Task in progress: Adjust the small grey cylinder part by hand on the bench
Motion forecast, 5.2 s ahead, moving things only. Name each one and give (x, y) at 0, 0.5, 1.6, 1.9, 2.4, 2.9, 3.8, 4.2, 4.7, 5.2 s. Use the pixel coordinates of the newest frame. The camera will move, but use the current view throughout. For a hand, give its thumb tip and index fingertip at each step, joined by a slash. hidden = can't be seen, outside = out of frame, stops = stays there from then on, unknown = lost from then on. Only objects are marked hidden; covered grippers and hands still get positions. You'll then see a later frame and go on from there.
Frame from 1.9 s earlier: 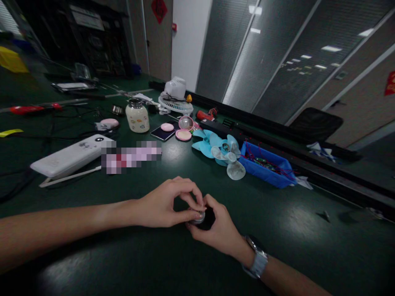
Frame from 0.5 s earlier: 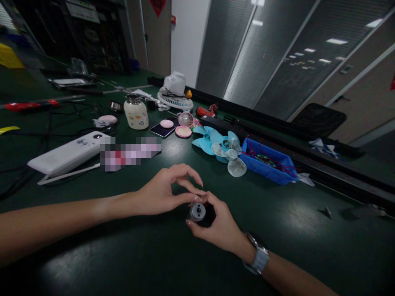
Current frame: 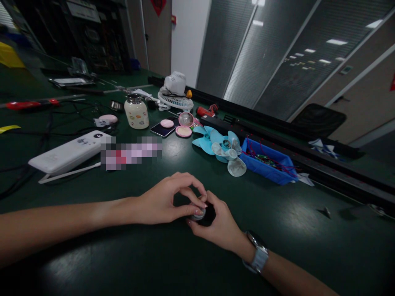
left hand: (201, 213)/(206, 199) (201, 212)/(204, 197) (199, 210)/(198, 194) (202, 212)/(202, 196) (196, 185)/(192, 168) (197, 189)/(194, 172) (199, 208)/(201, 190) (191, 186)/(184, 180) (196, 206)/(179, 203) (192, 207)/(194, 207)

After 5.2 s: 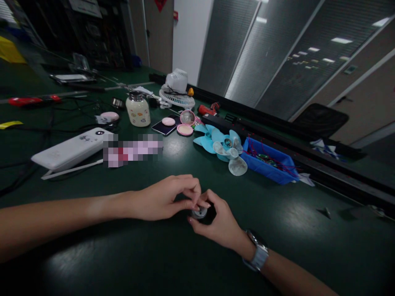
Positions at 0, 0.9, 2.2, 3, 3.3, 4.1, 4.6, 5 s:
small grey metal cylinder motor: (199, 212) (200, 213) (202, 209) (202, 212) (201, 212) (204, 210) (204, 208) (208, 208)
left hand: (193, 205)/(196, 206) (202, 221)/(195, 201) (193, 187)/(194, 179) (204, 208)/(207, 199) (203, 209)/(206, 200) (208, 209)/(206, 205) (204, 209)/(205, 197) (207, 207)/(211, 196)
right hand: (192, 221)/(200, 210) (191, 224)/(197, 211) (192, 218)/(197, 206) (193, 218)/(197, 201) (193, 217)/(197, 202) (196, 218)/(206, 209) (195, 219)/(204, 207) (199, 219)/(209, 207)

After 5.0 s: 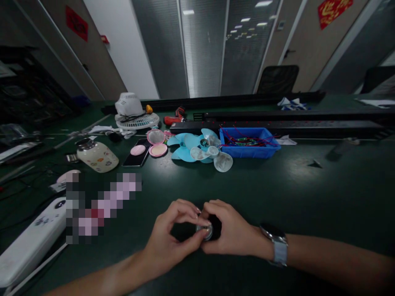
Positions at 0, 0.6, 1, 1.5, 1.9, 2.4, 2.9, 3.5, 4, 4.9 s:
small grey metal cylinder motor: (206, 230) (244, 229) (247, 223) (249, 208) (248, 206) (252, 206) (252, 206) (252, 206) (249, 206) (253, 207)
left hand: (203, 230)/(200, 220) (240, 225)/(241, 218) (245, 221)/(238, 214) (222, 196)/(218, 187) (232, 195)/(233, 188) (247, 199)/(248, 192) (249, 201)/(251, 193) (253, 203)/(260, 189) (233, 186)/(231, 176) (254, 203)/(257, 194)
right hand: (203, 245)/(208, 226) (235, 245)/(242, 224) (236, 236)/(243, 221) (240, 219)/(246, 207) (240, 217)/(245, 204) (241, 216)/(248, 205) (242, 216)/(249, 206) (243, 215)/(250, 207) (240, 218)/(245, 204) (242, 215)/(248, 207)

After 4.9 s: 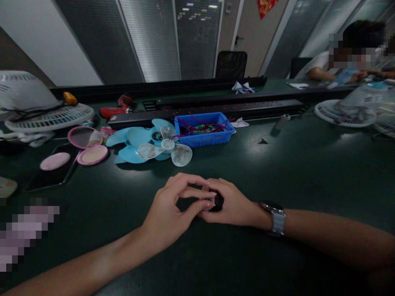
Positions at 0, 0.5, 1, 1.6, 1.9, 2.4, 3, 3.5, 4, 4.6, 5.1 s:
left hand: (208, 200)/(209, 189) (205, 198)/(210, 193) (207, 201)/(206, 183) (187, 189)/(189, 182) (188, 191)/(191, 180) (206, 203)/(211, 197) (204, 200)/(211, 193) (207, 200)/(202, 184) (187, 186)/(183, 176) (194, 186)/(190, 171) (204, 199)/(211, 194)

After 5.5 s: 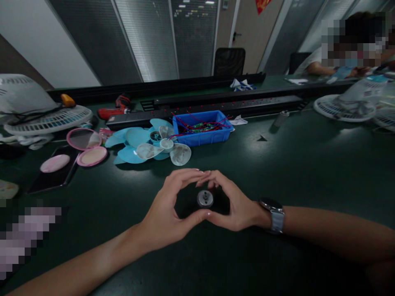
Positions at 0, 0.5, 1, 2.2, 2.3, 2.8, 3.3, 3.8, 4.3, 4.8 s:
left hand: (208, 210)/(206, 174) (208, 212)/(202, 179) (208, 213)/(198, 172) stops
right hand: (205, 214)/(200, 186) (202, 205)/(200, 198) (217, 184)/(211, 180) (207, 204)/(198, 192) (208, 203)/(197, 191) (207, 216)/(191, 188) (204, 205)/(194, 195) (229, 186)/(222, 175) (218, 204)/(211, 192) (203, 206)/(196, 198)

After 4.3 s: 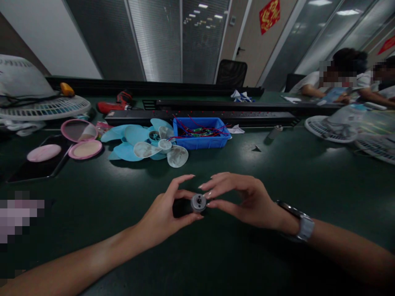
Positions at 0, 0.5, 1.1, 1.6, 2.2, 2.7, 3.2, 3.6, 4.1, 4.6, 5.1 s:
right hand: (212, 208)/(207, 196) (197, 209)/(191, 201) (201, 210)/(196, 192) (218, 195)/(220, 176) (224, 194)/(220, 180) (198, 210)/(193, 200) (199, 207)/(196, 198) (203, 205)/(201, 195) (227, 196)/(224, 187) (203, 209)/(199, 198) (198, 207)/(194, 198)

